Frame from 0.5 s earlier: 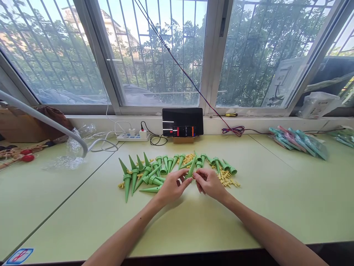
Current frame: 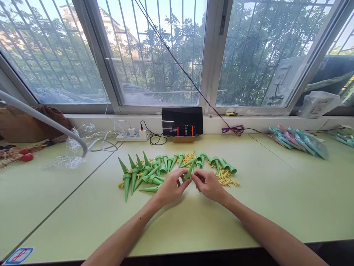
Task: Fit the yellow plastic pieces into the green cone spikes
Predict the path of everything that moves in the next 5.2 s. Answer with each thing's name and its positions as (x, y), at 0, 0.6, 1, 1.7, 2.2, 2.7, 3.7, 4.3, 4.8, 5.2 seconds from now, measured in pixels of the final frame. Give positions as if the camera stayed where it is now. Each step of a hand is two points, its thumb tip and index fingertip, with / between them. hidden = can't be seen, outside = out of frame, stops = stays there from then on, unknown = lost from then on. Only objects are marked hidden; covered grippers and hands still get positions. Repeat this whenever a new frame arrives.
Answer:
green cone spike: (189, 171) (187, 172) (188, 169) (187, 175) (188, 176) (187, 175) (186, 184) (187, 187) stops
yellow plastic valve piece: (191, 175) (190, 176) (189, 175) (193, 182) (193, 183) (193, 182) (192, 188) stops
left hand: (191, 180)/(192, 175) (190, 179)/(190, 172) (190, 177)/(190, 165) (194, 183)/(191, 176) (194, 184)/(191, 178) (193, 183)/(191, 176) (192, 180)/(190, 179) (187, 176)/(185, 183) (190, 178)/(186, 187) (189, 177)/(185, 186)
right hand: (192, 176)/(195, 184) (190, 178)/(193, 183) (189, 180)/(192, 181) (192, 184)/(198, 188) (193, 184)/(199, 189) (192, 184)/(199, 188) (203, 162)/(210, 173) (202, 166)/(202, 169) (196, 164)/(194, 165) (187, 160)/(187, 163)

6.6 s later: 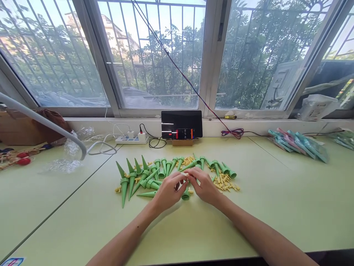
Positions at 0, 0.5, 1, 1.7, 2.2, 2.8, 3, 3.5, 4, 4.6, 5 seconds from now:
green cone spike: (185, 193) (185, 193) (185, 193) (185, 193) (185, 190) (185, 189) (185, 188) (186, 184) (179, 172) stops
left hand: (186, 181)/(188, 184) (188, 183)/(189, 181) (184, 177)/(187, 179) (185, 178)/(186, 182) (191, 190)/(188, 190) (191, 193)/(190, 194) (191, 194)/(188, 196) (189, 191)/(190, 185) (183, 177)/(183, 168) stops
right hand: (189, 176)/(183, 175) (188, 177)/(184, 177) (189, 175)/(187, 176) (190, 172)/(189, 177) (192, 171)/(191, 173) (192, 171)/(190, 174) (192, 171)/(190, 174) (192, 171)/(190, 174) (192, 171)/(191, 173) (191, 172)/(190, 173) (190, 174)/(187, 173)

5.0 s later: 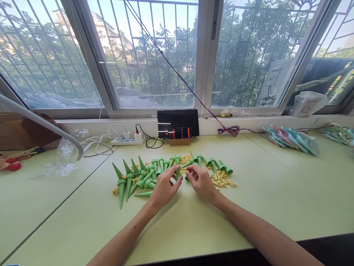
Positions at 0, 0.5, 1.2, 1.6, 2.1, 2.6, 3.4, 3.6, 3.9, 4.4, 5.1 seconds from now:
right hand: (187, 172)/(185, 172) (186, 173)/(184, 172) (186, 174)/(184, 174) (186, 174)/(184, 176) (186, 173)/(185, 179) (185, 174)/(186, 180) (186, 174)/(184, 172) stops

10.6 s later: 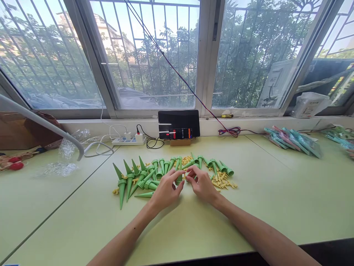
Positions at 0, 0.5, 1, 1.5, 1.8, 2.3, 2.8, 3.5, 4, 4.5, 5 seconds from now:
green cone spike: (180, 177) (180, 177) (179, 177) (179, 177) (179, 177) (180, 177) (179, 177) (178, 171) (163, 163) (149, 163) (150, 162)
left hand: (183, 181)/(187, 173) (183, 182)/(188, 174) (183, 181)/(188, 174) (182, 181)/(187, 173) (182, 181)/(188, 174) (183, 181)/(188, 174) (183, 181)/(188, 173) (181, 178)/(181, 162) (166, 166)/(165, 164) (151, 164)/(150, 165) (152, 163)/(152, 164)
right hand: (187, 177)/(185, 174) (188, 175)/(186, 174) (187, 175)/(185, 175) (188, 177)/(186, 174) (188, 176)/(186, 175) (188, 176)/(187, 175) (188, 176)/(187, 175) (188, 174)/(190, 179) (186, 178)/(191, 186) stops

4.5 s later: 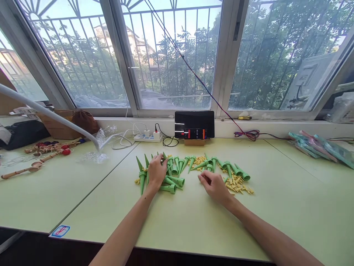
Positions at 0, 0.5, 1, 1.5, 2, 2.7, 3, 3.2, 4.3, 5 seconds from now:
green cone spike: (210, 167) (210, 167) (210, 167) (210, 167) (210, 167) (210, 167) (210, 167) (210, 167) (208, 173) (207, 179)
left hand: (167, 159)/(166, 160) (168, 159)/(167, 159) (168, 161)/(167, 162) (167, 162)/(167, 164) (165, 161)/(166, 159) (164, 158)/(163, 152) (171, 158)/(172, 157) (186, 168)/(187, 170) (190, 176)/(192, 181) (191, 175)/(192, 179)
right hand: (200, 176)/(203, 184) (199, 177)/(203, 184) (199, 177)/(202, 184) (199, 178)/(201, 185) (199, 178)/(202, 185) (199, 178)/(202, 186) (199, 177)/(201, 185) (199, 177)/(201, 184) (211, 167)/(209, 161) (210, 171)/(207, 166)

